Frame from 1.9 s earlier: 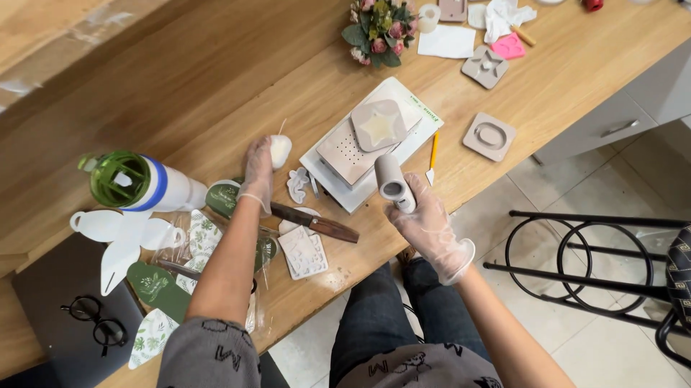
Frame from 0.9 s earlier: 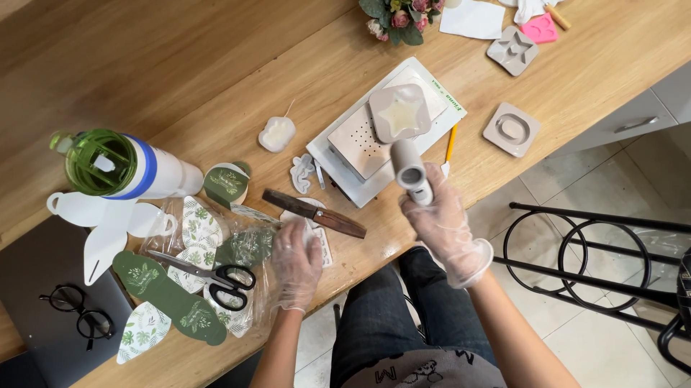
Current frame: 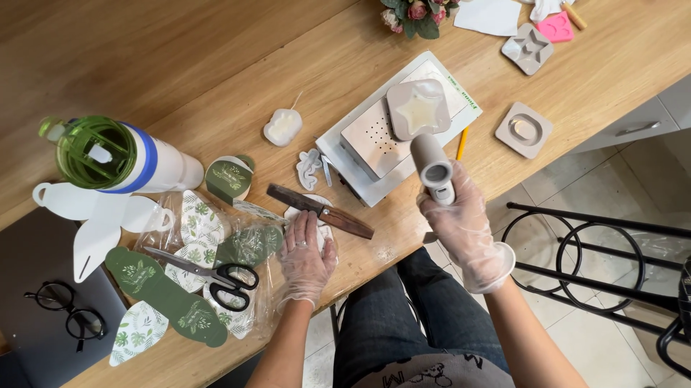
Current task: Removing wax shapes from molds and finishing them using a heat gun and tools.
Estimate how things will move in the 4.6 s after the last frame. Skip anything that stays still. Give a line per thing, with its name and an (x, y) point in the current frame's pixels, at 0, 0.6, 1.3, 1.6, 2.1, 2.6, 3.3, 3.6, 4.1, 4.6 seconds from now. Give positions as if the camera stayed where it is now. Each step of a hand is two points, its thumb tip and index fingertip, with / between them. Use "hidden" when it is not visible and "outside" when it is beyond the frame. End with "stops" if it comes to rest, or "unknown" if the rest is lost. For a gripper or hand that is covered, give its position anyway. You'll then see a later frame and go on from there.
small grey handheld heat gun: (437, 175) (457, 175) (439, 176) (461, 166) (488, 105) (458, 96) (483, 152) (431, 186) (426, 181) (436, 174)
right hand: (417, 196)/(426, 172) (433, 194)/(442, 171) (424, 194)/(429, 175) (433, 190)/(439, 172) (473, 142)/(467, 128) (467, 133)/(452, 117) (470, 191)/(463, 164) (421, 211)/(424, 181) (419, 202)/(424, 174) (416, 198)/(418, 169)

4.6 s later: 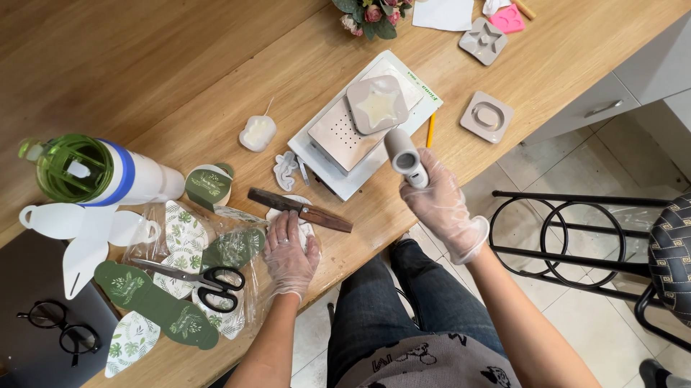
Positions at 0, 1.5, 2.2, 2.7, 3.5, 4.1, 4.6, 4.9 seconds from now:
small grey handheld heat gun: (408, 162) (396, 154) (408, 152) (408, 153) (408, 152) (411, 151) (426, 144) (437, 127)
right hand: (391, 187)/(391, 159) (389, 181)/(387, 156) (394, 180)/(395, 157) (398, 180)/(399, 156) (398, 177)/(400, 154) (403, 178)/(401, 155) (407, 175)/(405, 149) (418, 166)/(417, 144)

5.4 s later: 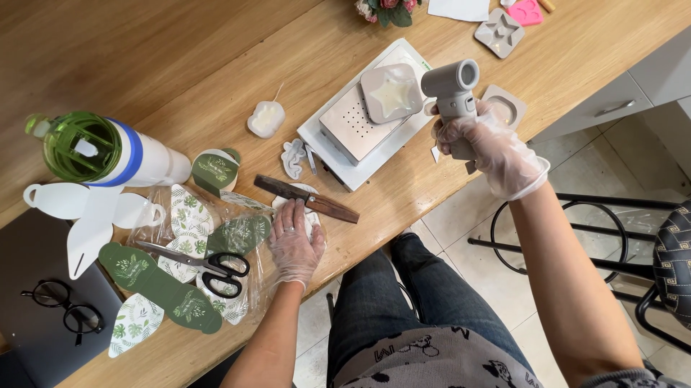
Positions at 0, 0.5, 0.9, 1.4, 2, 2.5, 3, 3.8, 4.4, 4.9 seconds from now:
small grey handheld heat gun: (456, 101) (449, 81) (433, 69) (427, 58) (427, 65) (444, 82) (418, 146) (341, 128) (353, 104) (365, 80)
left hand: (318, 229)/(302, 200) (318, 229)/(301, 200) (317, 229)/(299, 202) (317, 229)/(300, 203) (317, 229)/(299, 202) (318, 230)/(300, 200) (328, 220)/(304, 191) (331, 95)/(342, 110) (363, 84)/(360, 94) (388, 74)/(360, 79)
right hand: (437, 137)/(438, 119) (438, 119)/(434, 101) (440, 96)/(427, 85) (436, 87)/(425, 81) (430, 100)/(423, 85) (436, 124)/(432, 99) (398, 179)/(411, 130) (463, 52)/(424, 45) (442, 52)/(407, 48) (436, 55)/(403, 50)

